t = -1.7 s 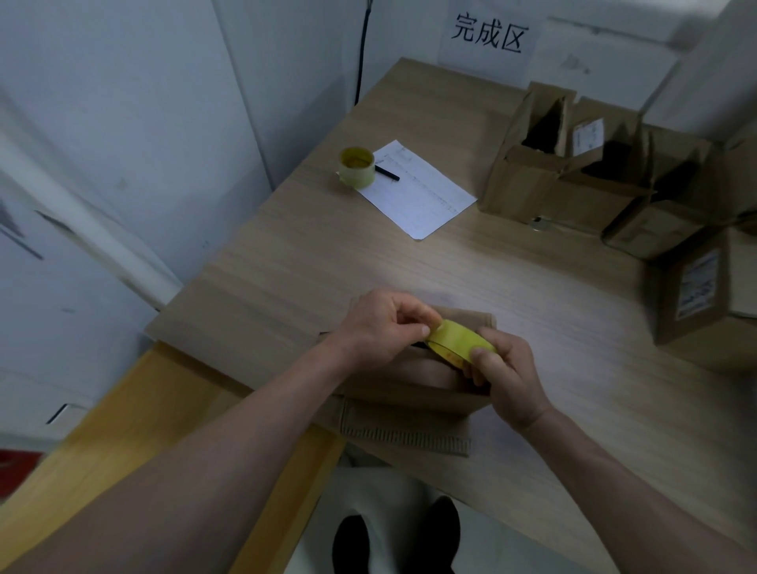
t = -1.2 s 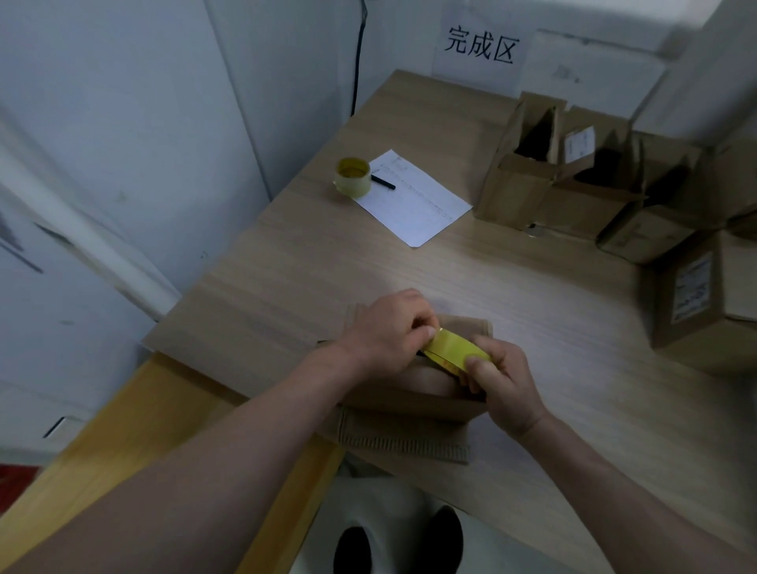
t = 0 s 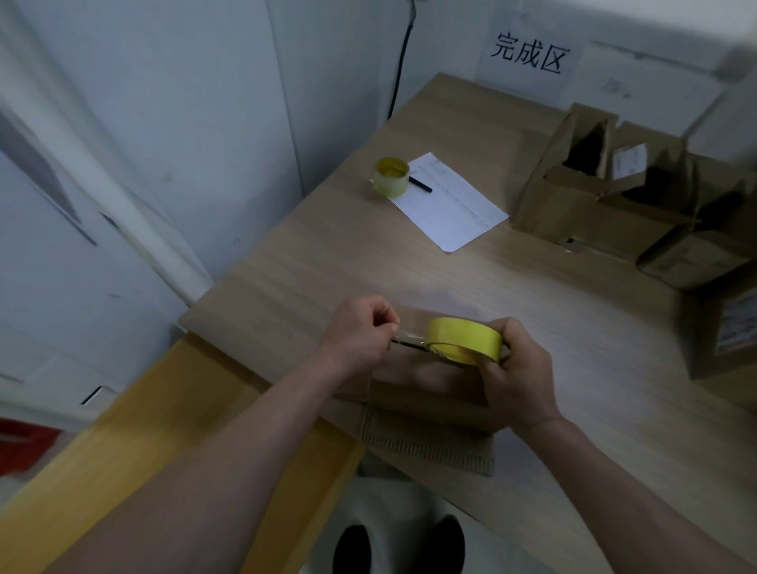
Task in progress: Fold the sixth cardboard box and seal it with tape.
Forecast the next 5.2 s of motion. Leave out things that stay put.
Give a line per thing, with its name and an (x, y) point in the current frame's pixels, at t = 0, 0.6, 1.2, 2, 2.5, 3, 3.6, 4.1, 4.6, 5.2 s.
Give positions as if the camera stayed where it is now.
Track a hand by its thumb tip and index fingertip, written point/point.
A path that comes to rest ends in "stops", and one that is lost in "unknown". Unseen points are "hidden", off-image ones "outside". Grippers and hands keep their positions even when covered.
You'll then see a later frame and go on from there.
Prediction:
small brown cardboard box: (433, 381) (428, 381) (426, 377) (428, 371) (429, 372) (434, 370) (447, 375) (459, 372) (463, 368) (460, 348)
narrow yellow tape roll: (464, 341) (432, 339) (428, 328) (433, 327) (432, 329) (424, 332) (447, 321) (559, 371) (545, 389) (561, 452)
left hand: (390, 325)/(397, 327) (361, 335)/(370, 329) (357, 330)/(365, 324) (368, 316)/(374, 313) (366, 323)/(371, 319) (355, 327)/(358, 316) (390, 313)/(384, 290) (394, 313)/(395, 290) (395, 313)/(396, 289) (422, 273)/(408, 254)
right hand: (477, 350)/(479, 338) (443, 341)/(448, 327) (441, 323)/(442, 301) (453, 321)/(451, 306) (457, 328)/(444, 305) (449, 333)/(439, 308) (464, 320)/(467, 324) (530, 348)/(552, 351) (521, 360)/(546, 355) (477, 383)/(482, 324)

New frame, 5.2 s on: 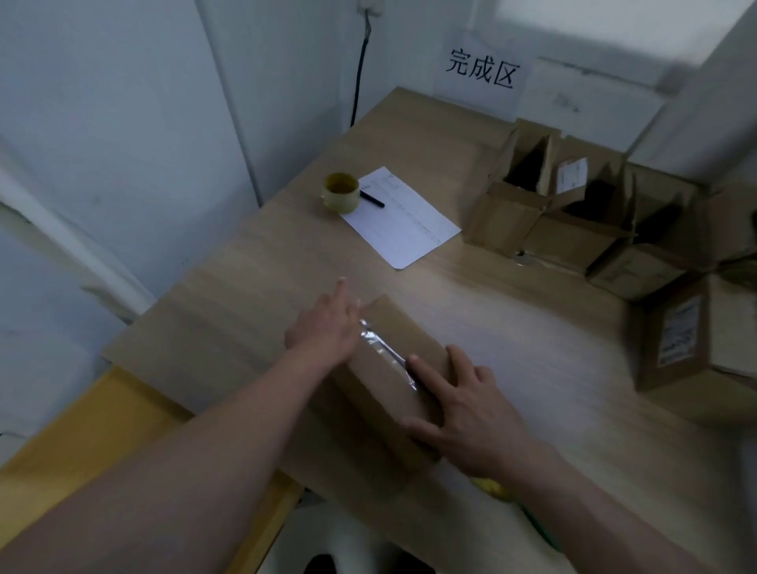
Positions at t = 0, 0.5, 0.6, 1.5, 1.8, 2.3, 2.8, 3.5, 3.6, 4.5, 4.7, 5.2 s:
small brown cardboard box: (388, 376) (403, 342) (397, 342) (398, 358) (390, 355) (385, 363) (392, 357) stops
narrow yellow tape roll: (491, 485) (385, 463) (372, 466) (374, 463) (376, 461) (378, 461) (368, 464) (365, 465) (365, 465) (361, 470) (378, 484) (383, 497)
green utility knife: (538, 524) (538, 524) (538, 524) (538, 524) (538, 524) (538, 524) (538, 524) (414, 487) (399, 465) (484, 480) (514, 536) (514, 536)
left hand: (355, 296)/(344, 276) (391, 346)/(378, 305) (392, 366)/(379, 320) (392, 356)/(385, 317) (372, 401)/(348, 361) (374, 445)/(375, 433) (384, 424)/(380, 427) (374, 426)/(374, 427) (373, 426)/(374, 428) (372, 437)/(373, 441) (377, 459)/(384, 457) (366, 466)/(377, 454)
right hand: (403, 415)/(413, 349) (396, 378)/(411, 334) (400, 374)/(406, 338) (392, 303)/(408, 267) (385, 332)/(397, 297) (384, 334)/(396, 299) (441, 328)/(454, 290) (423, 490)/(412, 461) (416, 480)/(404, 448) (485, 494)/(500, 465) (384, 491)/(404, 439) (375, 463)/(358, 469)

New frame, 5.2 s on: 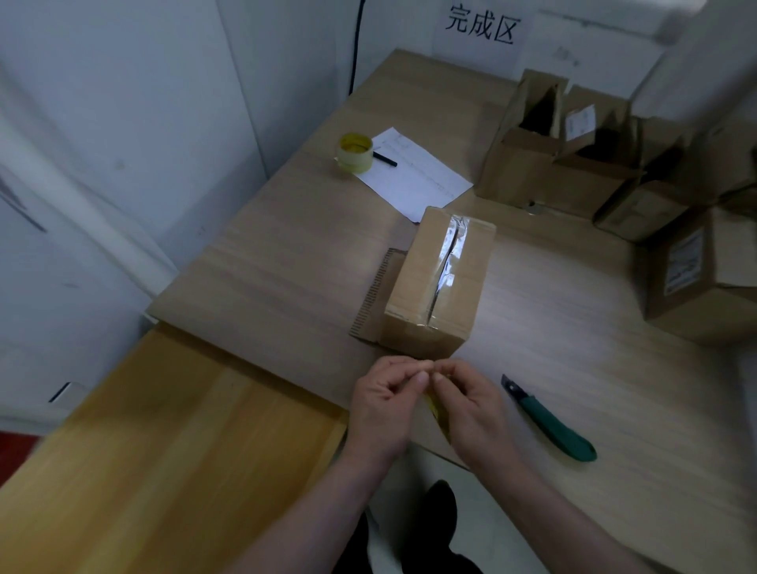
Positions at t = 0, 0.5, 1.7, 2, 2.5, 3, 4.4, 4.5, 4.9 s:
small brown cardboard box: (435, 281) (435, 281) (435, 281) (436, 283) (443, 279) (446, 279) (405, 309) stops
narrow yellow tape roll: (435, 408) hidden (484, 346) (476, 344) (482, 348) (488, 352) (505, 318) (506, 316) (506, 310)
green utility knife: (550, 421) (550, 421) (550, 421) (550, 421) (550, 421) (550, 421) (550, 421) (554, 416) (544, 386)
left hand: (424, 376)/(435, 362) (434, 368)/(437, 358) (393, 308)/(393, 316) (392, 311)/(390, 312) (435, 290)/(424, 270) (457, 335)/(462, 292) (483, 327)/(490, 321) stops
right hand: (433, 371)/(419, 376) (427, 369)/(420, 378) (459, 340)/(465, 305) (456, 341)/(464, 312) (455, 339)/(463, 316) (491, 363)/(485, 324) (552, 398)/(569, 375) (545, 443)/(556, 421) (534, 405)/(528, 385)

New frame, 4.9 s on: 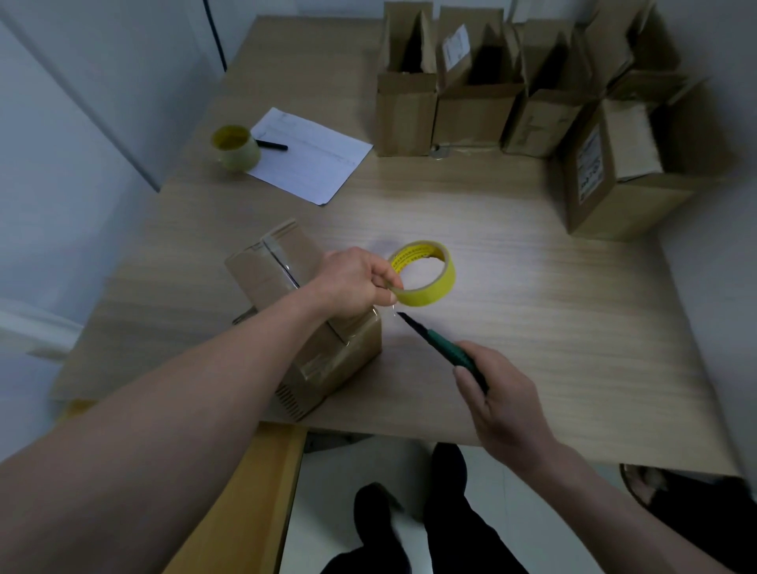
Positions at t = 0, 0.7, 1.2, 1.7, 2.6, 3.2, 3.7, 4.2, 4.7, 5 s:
small brown cardboard box: (305, 315) (304, 316) (304, 313) (300, 306) (300, 307) (294, 306) (307, 306) (309, 302) (309, 301) (308, 296)
narrow yellow tape roll: (421, 273) (419, 272) (412, 280) (391, 284) (430, 321) (468, 345) (468, 348) (456, 351) (457, 367) (457, 367)
green utility knife: (452, 352) (450, 347) (458, 354) (467, 362) stops
left hand: (398, 301)/(401, 291) (398, 301)/(400, 290) (402, 295)/(404, 285) (391, 297)/(384, 290) (387, 308)/(381, 285) (399, 308)/(373, 267) (345, 368)/(320, 305) (343, 369)/(323, 305) (340, 357)/(309, 297) (287, 313)/(271, 288)
right hand: (460, 368)/(454, 346) (458, 364)/(464, 343) (408, 302)/(413, 255) (393, 302)/(384, 289) (432, 331)/(440, 328) (450, 378)/(448, 359) (437, 358)/(439, 355) (417, 351)/(425, 338) (321, 336)/(327, 297) (333, 312)/(327, 300)

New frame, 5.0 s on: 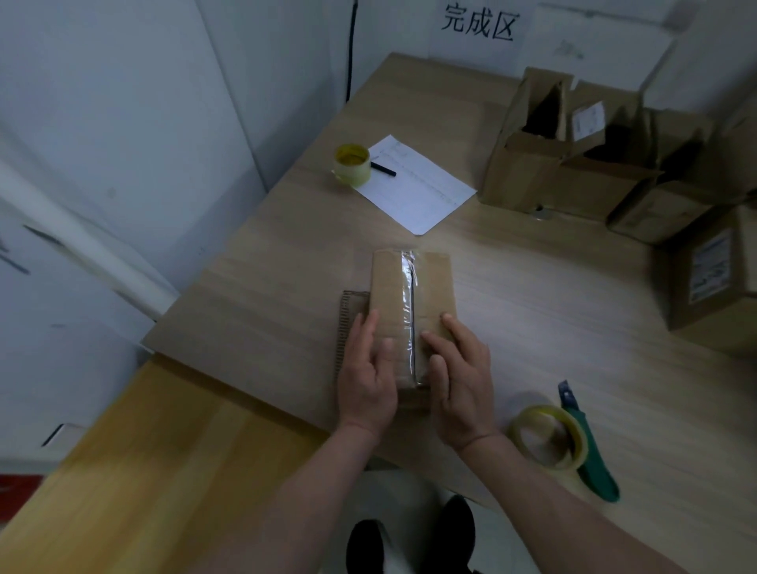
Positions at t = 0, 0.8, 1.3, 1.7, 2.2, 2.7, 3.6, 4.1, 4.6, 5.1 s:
small brown cardboard box: (412, 325) (410, 303) (405, 304) (407, 305) (406, 304) (397, 304) (400, 301) (402, 309) stops
narrow yellow tape roll: (548, 439) (548, 439) (548, 439) (536, 441) (471, 368) (432, 354) (443, 340) (456, 359) (506, 382) (464, 334)
left hand: (391, 336)/(377, 307) (373, 290)/(378, 274) (425, 341)/(422, 301) (385, 346)/(420, 321) (394, 332)/(415, 293) (403, 331)/(411, 307) (418, 331)/(422, 340) (435, 351)/(442, 341) (385, 364)/(386, 384) (366, 331)/(365, 343)
right hand: (435, 348)/(423, 333) (437, 313)/(461, 282) (441, 319)/(443, 288) (543, 454)/(527, 444) (479, 401)/(479, 391) (447, 381)/(440, 374) (432, 333)/(423, 317) (440, 345)/(431, 345) (475, 379)/(474, 326) (441, 328)/(439, 288)

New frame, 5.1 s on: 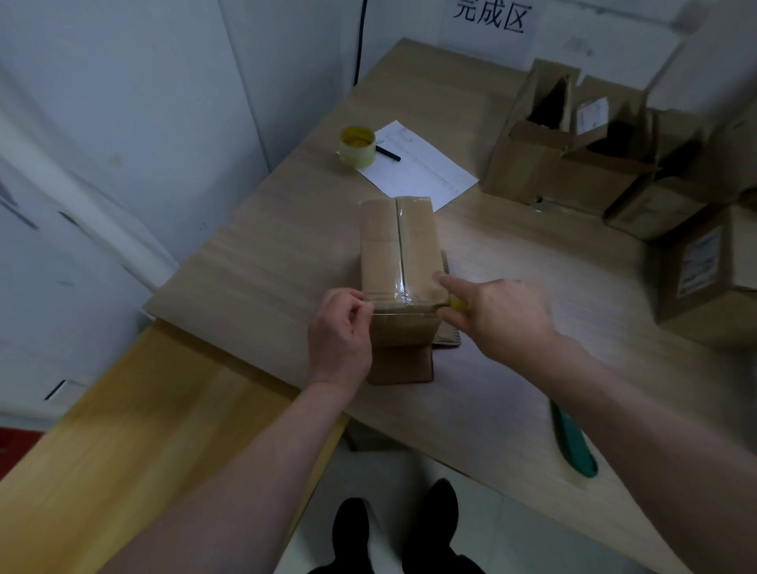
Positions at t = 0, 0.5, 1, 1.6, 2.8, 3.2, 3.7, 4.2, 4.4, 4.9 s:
small brown cardboard box: (402, 282) (398, 272) (402, 265) (413, 261) (405, 258) (405, 260) stops
narrow yellow tape roll: (459, 304) (456, 300) (453, 295) (490, 282) (502, 264) (507, 262) (508, 263) (508, 261) (506, 263) (486, 263)
green utility knife: (570, 436) (570, 436) (570, 436) (570, 436) (562, 405) (528, 374) (491, 338) (522, 357) stops
left hand: (365, 301)/(364, 314) (364, 300)/(352, 306) (434, 310)/(441, 266) (440, 301)/(439, 271) (472, 280)/(480, 275) (470, 286)/(480, 274) (474, 285)/(482, 272) (474, 282)/(483, 270) (473, 281)/(483, 270) (472, 277)/(475, 269)
right hand: (437, 301)/(437, 264) (431, 296)/(440, 285) (433, 307)/(435, 276) (462, 296)/(452, 273) (556, 403)/(578, 392) (525, 378)/(529, 365) (489, 347)/(488, 325) (519, 367)/(526, 359) (529, 349)/(548, 333) (463, 281)/(461, 263)

